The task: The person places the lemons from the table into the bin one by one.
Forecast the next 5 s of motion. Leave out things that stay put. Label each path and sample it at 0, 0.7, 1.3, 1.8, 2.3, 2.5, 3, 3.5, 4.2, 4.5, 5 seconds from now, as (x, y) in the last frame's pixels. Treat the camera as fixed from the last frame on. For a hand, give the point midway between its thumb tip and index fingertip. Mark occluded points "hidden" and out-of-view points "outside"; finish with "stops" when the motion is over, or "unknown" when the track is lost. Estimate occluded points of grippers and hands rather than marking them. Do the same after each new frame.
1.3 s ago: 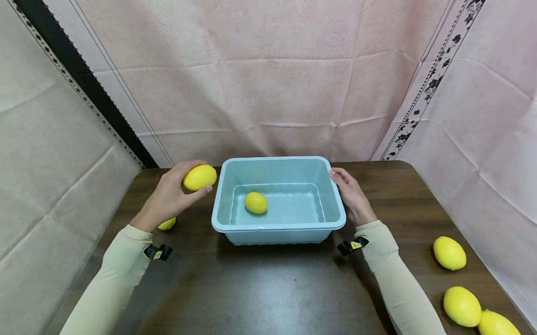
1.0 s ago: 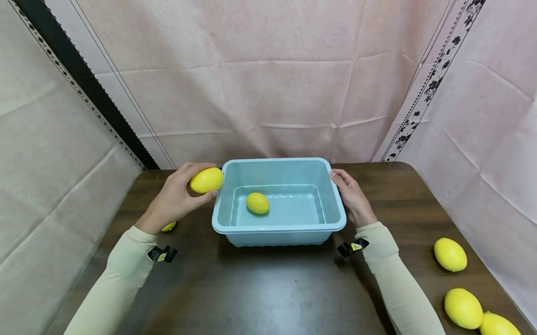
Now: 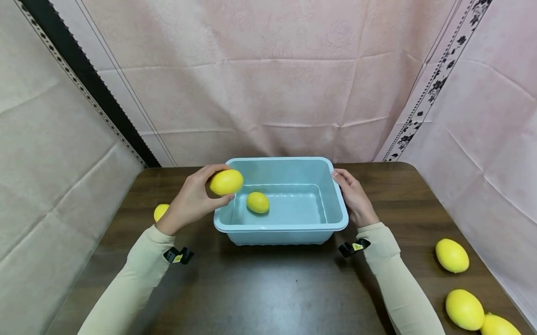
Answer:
yellow lemon: (227, 182) (235, 187) (240, 189) (244, 192) (247, 196) (248, 197) (249, 198) (258, 221) stops
left hand: (229, 184) (239, 189) (243, 192) (247, 195) (251, 199) (252, 199) (253, 199) (253, 199) (248, 195) (245, 193) (229, 178)

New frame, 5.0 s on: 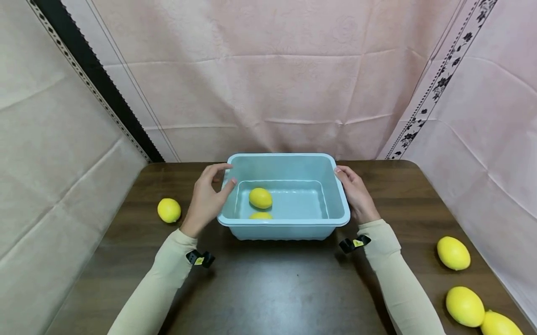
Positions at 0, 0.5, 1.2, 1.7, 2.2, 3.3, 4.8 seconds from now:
right hand: (331, 169) (331, 169) (332, 169) (332, 170) (336, 172) (371, 197) (438, 242)

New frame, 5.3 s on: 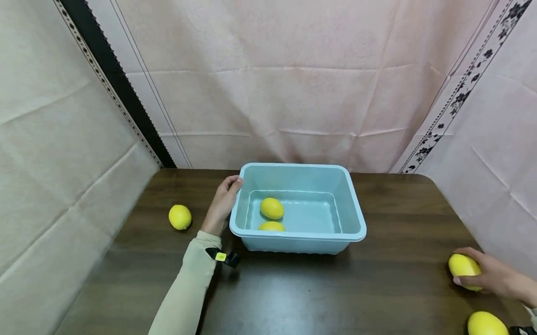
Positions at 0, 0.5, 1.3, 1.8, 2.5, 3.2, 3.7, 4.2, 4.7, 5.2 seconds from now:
yellow lemon: (466, 271) (466, 264) (455, 239) (443, 227) (414, 211) (391, 200) (378, 198) (367, 196) (350, 192) (340, 191)
right hand: (453, 267) (452, 258) (439, 232) (428, 220) (402, 205) (382, 196) (368, 193) (358, 193) (343, 190) (336, 191)

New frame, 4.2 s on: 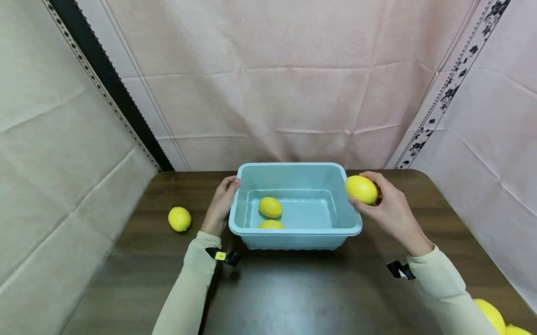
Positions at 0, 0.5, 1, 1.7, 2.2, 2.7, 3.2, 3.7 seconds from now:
yellow lemon: (362, 191) (345, 187) (336, 187) (328, 189) (273, 199) stops
right hand: (354, 188) (338, 186) (332, 187) (323, 191) (322, 189) (327, 188) (348, 197) (370, 207)

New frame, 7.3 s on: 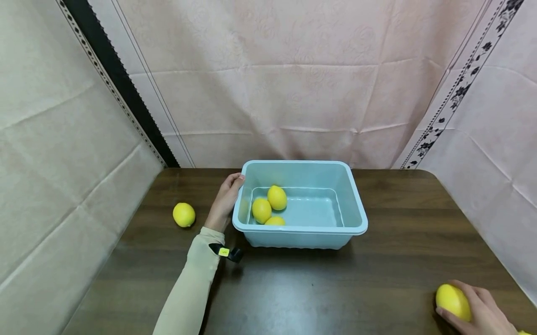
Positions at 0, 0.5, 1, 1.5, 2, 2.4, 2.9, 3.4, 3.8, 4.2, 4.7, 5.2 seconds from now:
yellow lemon: hidden (436, 291) (423, 280) (417, 259) (405, 235) (392, 220) (375, 206) (360, 200) (352, 195) (345, 194) (339, 193) (337, 182)

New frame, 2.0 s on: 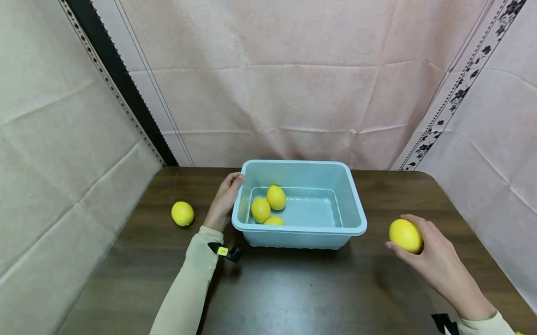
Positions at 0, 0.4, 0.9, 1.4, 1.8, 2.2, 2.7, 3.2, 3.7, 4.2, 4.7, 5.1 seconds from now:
yellow lemon: (405, 236) (393, 221) (377, 207) (361, 201) (354, 196) (346, 195) (340, 193) (338, 183) (337, 180) (336, 178) (297, 207) (297, 207)
right hand: (392, 230) (379, 216) (364, 203) (350, 198) (342, 193) (337, 193) (330, 193) (328, 184) (326, 180) stops

